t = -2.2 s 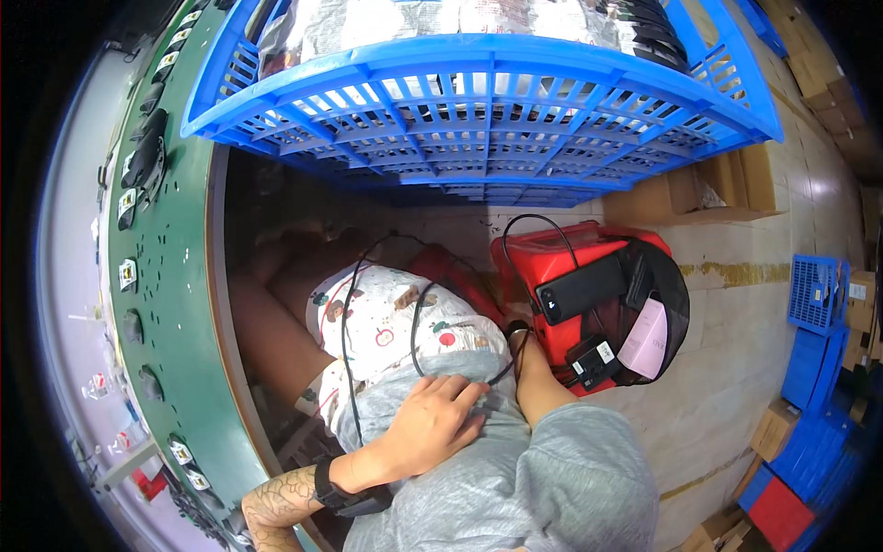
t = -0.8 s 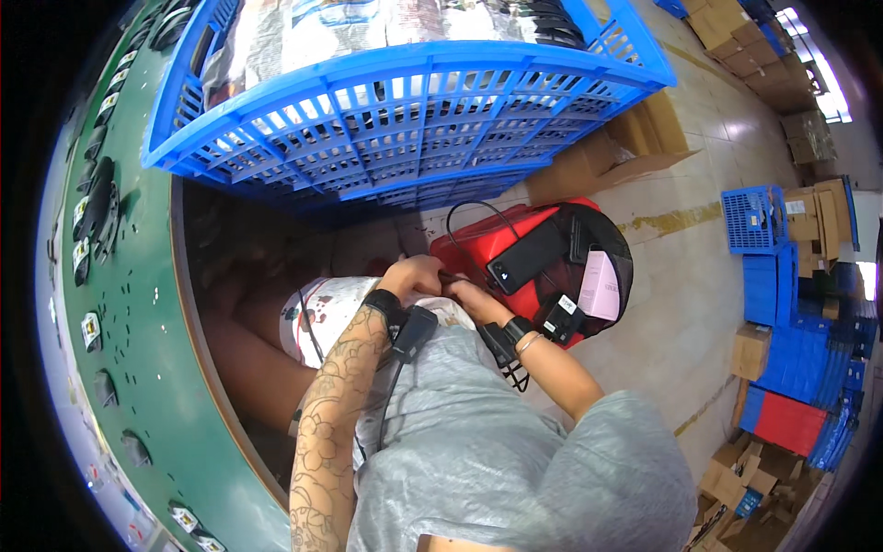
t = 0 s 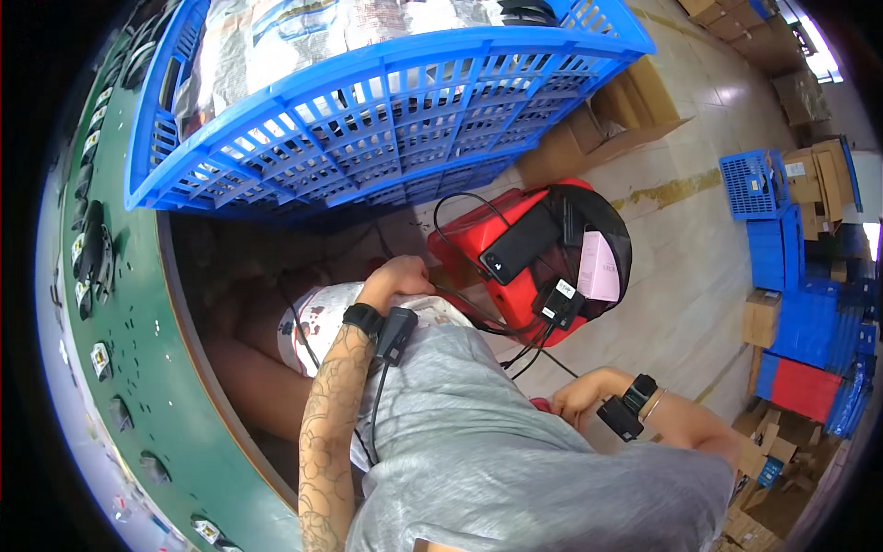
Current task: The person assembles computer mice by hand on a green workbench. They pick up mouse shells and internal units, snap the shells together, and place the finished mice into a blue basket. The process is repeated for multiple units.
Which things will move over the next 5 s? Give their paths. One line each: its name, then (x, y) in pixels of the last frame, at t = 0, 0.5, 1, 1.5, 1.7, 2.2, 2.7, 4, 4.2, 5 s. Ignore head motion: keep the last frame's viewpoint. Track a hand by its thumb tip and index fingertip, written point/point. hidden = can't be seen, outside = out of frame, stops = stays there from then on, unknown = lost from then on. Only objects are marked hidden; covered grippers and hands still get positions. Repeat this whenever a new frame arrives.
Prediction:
black cable: (476, 315) (469, 316) (471, 316) (474, 303) (473, 292) (377, 200) hidden hidden hidden hidden
left hand: (430, 293)/(423, 285) (425, 293)/(422, 287) (428, 290)/(424, 286) (432, 288)/(431, 282) (432, 280)/(432, 276) (326, 231)/(320, 206) unknown
right hand: (561, 419)/(553, 422) (558, 325)/(545, 323) (558, 324)/(549, 318) (550, 359)/(555, 357) (537, 358)/(547, 345) (431, 225)/(439, 206) (142, 366)/(133, 324) unknown

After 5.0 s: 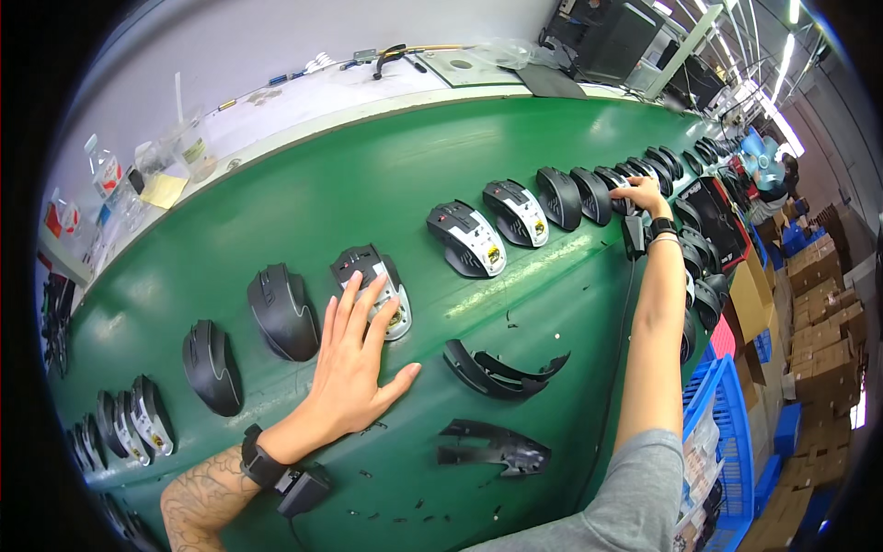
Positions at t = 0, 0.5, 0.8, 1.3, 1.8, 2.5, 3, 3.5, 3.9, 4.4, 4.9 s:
open mouse body: (516, 213) (516, 213) (516, 213) (510, 219) (460, 258) (473, 254) (471, 251) (481, 248) (490, 244) (490, 244) (485, 256)
open mouse body: (466, 239) (466, 239) (466, 239) (462, 253) (399, 262) (421, 253) (416, 254) (422, 258) (449, 269) (454, 259) (427, 297)
open mouse body: (614, 189) (651, 175) (610, 301) (581, 366) stops
open mouse body: (631, 181) (663, 170) (621, 276) (607, 314) stops
open mouse body: hidden hidden (645, 173) (645, 173) (645, 173) (645, 173) (638, 179) (646, 165) (643, 330) (640, 393) (640, 393)
left hand: (406, 369)/(393, 302) (414, 370)/(394, 301) (506, 254)/(509, 194) (508, 249)/(517, 214) (467, 345)/(475, 270) (458, 353)/(474, 271) (464, 352)/(481, 274) (477, 342)/(498, 268) (474, 288)/(458, 212) (489, 249)/(415, 220) (467, 269)/(395, 221)
right hand: (611, 195)/(626, 186) (651, 192)/(649, 190) (610, 323)/(619, 282) (651, 229)/(658, 201) (644, 193)/(658, 179) (642, 185)/(664, 174) (633, 184)/(657, 181) (659, 180)/(653, 161) (629, 338)/(658, 306) (569, 295)/(590, 233) (479, 269)/(473, 222)

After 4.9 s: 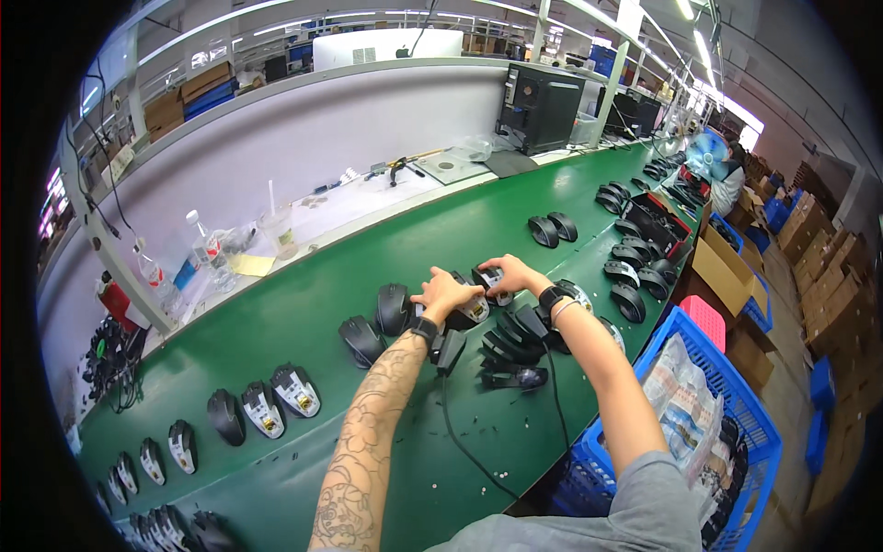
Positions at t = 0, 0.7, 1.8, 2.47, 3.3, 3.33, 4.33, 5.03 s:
open mouse body: (493, 283) (469, 405) (474, 404) (477, 405) hidden hidden (486, 408) (462, 421)
open mouse body: (465, 302) (349, 473) (340, 474) stops
open mouse body: (429, 304) (429, 304) (390, 452) stops
black mouse top shell: (513, 377) (513, 377) (513, 377) (506, 367) (480, 414) (479, 412) (495, 400) (460, 413)
left hand: (483, 292)/(436, 273) (366, 463)/(329, 429) (370, 420)/(359, 388) (456, 373)/(456, 352) (462, 384)/(468, 395) (460, 383)/(466, 394) (459, 412)/(475, 371) (469, 432)/(460, 386)
right hand: (491, 295)/(482, 268) (480, 421)/(453, 391) (396, 463)/(383, 414) (510, 382)/(512, 373) (475, 434)/(490, 392) (474, 435)/(488, 393) (503, 422)/(523, 389) (464, 446)/(474, 407)

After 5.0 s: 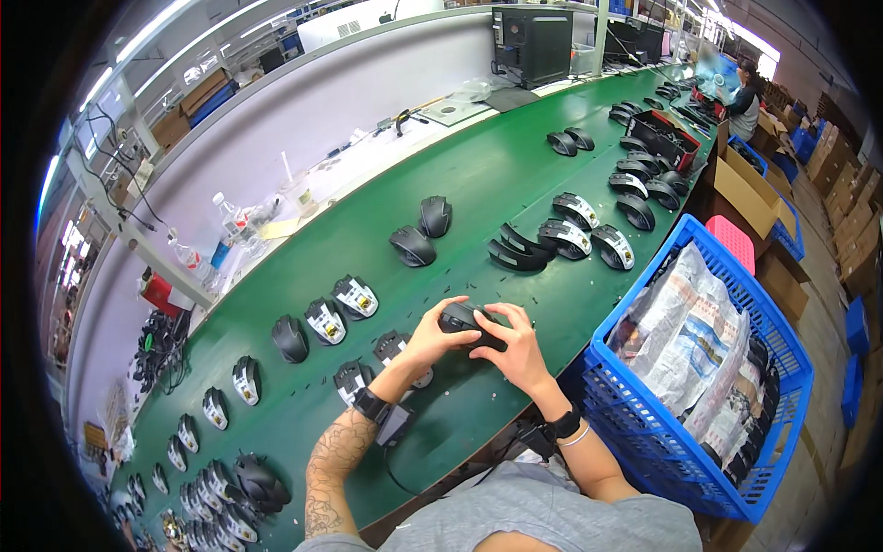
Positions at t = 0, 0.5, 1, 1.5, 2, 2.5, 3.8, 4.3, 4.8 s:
open mouse body: (468, 328) (459, 331) (460, 335) (474, 321) (469, 296) (431, 262) (431, 248) stops
black mouse top shell: (468, 323) (459, 325) (461, 329) (475, 314) (470, 291) (432, 259) (431, 248) stops
black mouse top shell: hidden hidden hidden hidden hidden hidden (754, 352) (786, 332) (505, 280)
left hand: (477, 340)/(468, 299) (465, 336)/(450, 302) (463, 339)/(451, 311) (439, 294)/(462, 305) (438, 278)/(453, 287) (411, 240)/(415, 247) (356, 318)/(355, 295) (363, 318)/(362, 295) (464, 317)/(460, 286)
right hand: (474, 355)/(479, 314) (498, 324)/(492, 321) (499, 328)/(498, 328) (516, 304)/(506, 316) (536, 311)/(521, 312) (662, 378)/(652, 365) (753, 369)/(763, 347) (787, 341)/(788, 330) (530, 282)/(527, 271)

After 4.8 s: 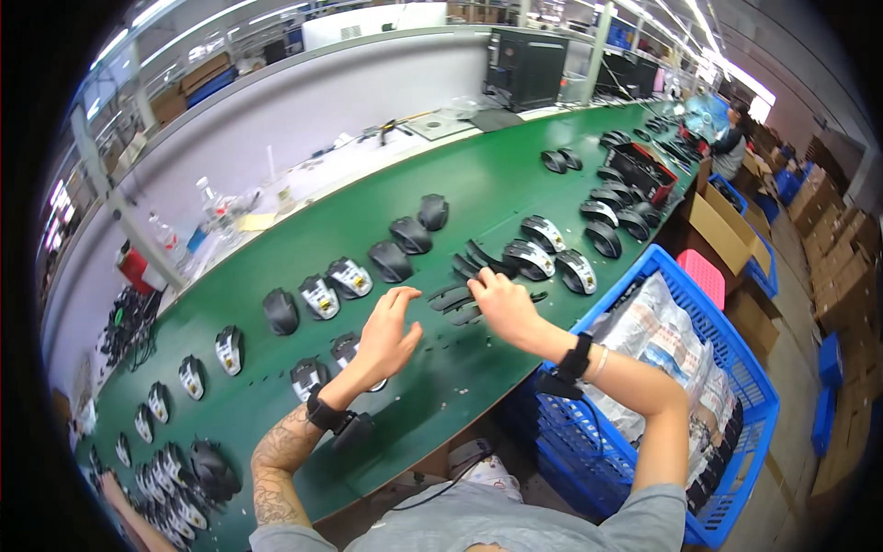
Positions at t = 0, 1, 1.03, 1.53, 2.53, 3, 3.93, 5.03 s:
open mouse body: (349, 277) (349, 277) (349, 277) (370, 271) (367, 326) (356, 321) (380, 311) (360, 264)
black mouse top shell: (462, 295) (345, 299) (344, 300) (357, 304) (332, 322) (330, 317) (373, 305) (360, 264)
black mouse top shell: (466, 305) (405, 329) (405, 329) (405, 329) (405, 329) (405, 329) (405, 329) (420, 313)
black mouse top shell: (476, 316) (452, 356) stops
left hand: (418, 326)/(416, 297) (382, 277)/(388, 286) (382, 276)/(388, 284) (372, 271)/(348, 246) (385, 327)/(364, 299) (372, 320)/(356, 295) (359, 290)/(375, 294) (393, 294)/(377, 276)
right hand: (488, 299)/(485, 288) (405, 318)/(403, 272) (401, 318)/(399, 272) (410, 325)/(406, 298) (376, 344)/(389, 308) (409, 321)/(400, 327) (427, 295)/(425, 305) (438, 334)/(432, 296)

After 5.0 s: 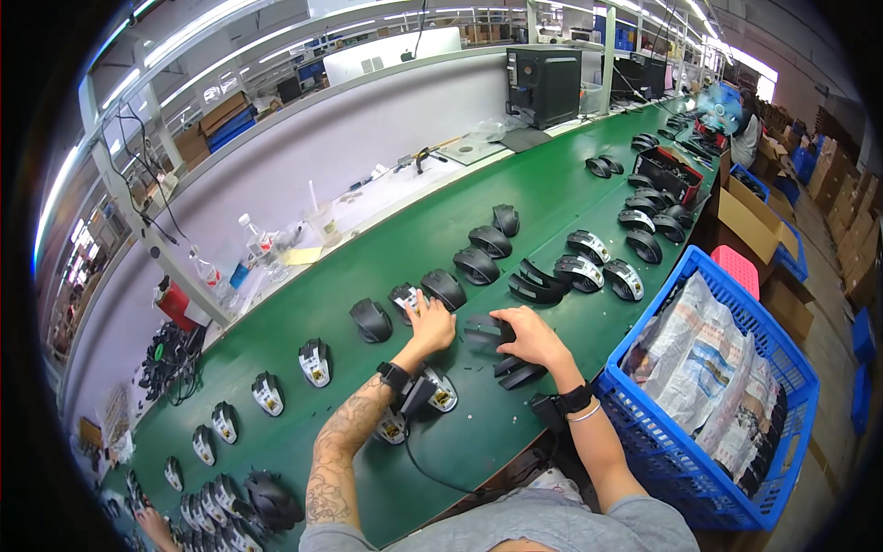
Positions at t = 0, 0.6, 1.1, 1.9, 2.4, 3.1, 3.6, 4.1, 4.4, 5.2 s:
open mouse body: (407, 302) (407, 302) (407, 302) (414, 306) (436, 344) (419, 345) (420, 346) (425, 344) (418, 343) (423, 299)
black mouse top shell: (488, 331) (485, 330) (473, 336) (478, 327) (431, 341) (412, 342) (413, 342) (416, 341) (404, 344) (412, 302)
left hand: (452, 316)/(434, 299) (461, 294)/(464, 306) (447, 285)/(446, 290) (427, 295)/(420, 287) (438, 331)/(428, 316) (440, 340)/(417, 312) (432, 336)/(426, 326) (393, 316)/(434, 332) (431, 325)/(448, 360) (435, 315)/(445, 322)
right hand: (503, 350)/(494, 314) (496, 346)/(500, 303) (491, 339)/(494, 301) (488, 332)/(498, 297) (446, 357)/(464, 322) (472, 337)/(465, 347) (447, 353)/(456, 329) (451, 353)/(455, 327) (452, 336)/(453, 336) (461, 307)/(462, 275)

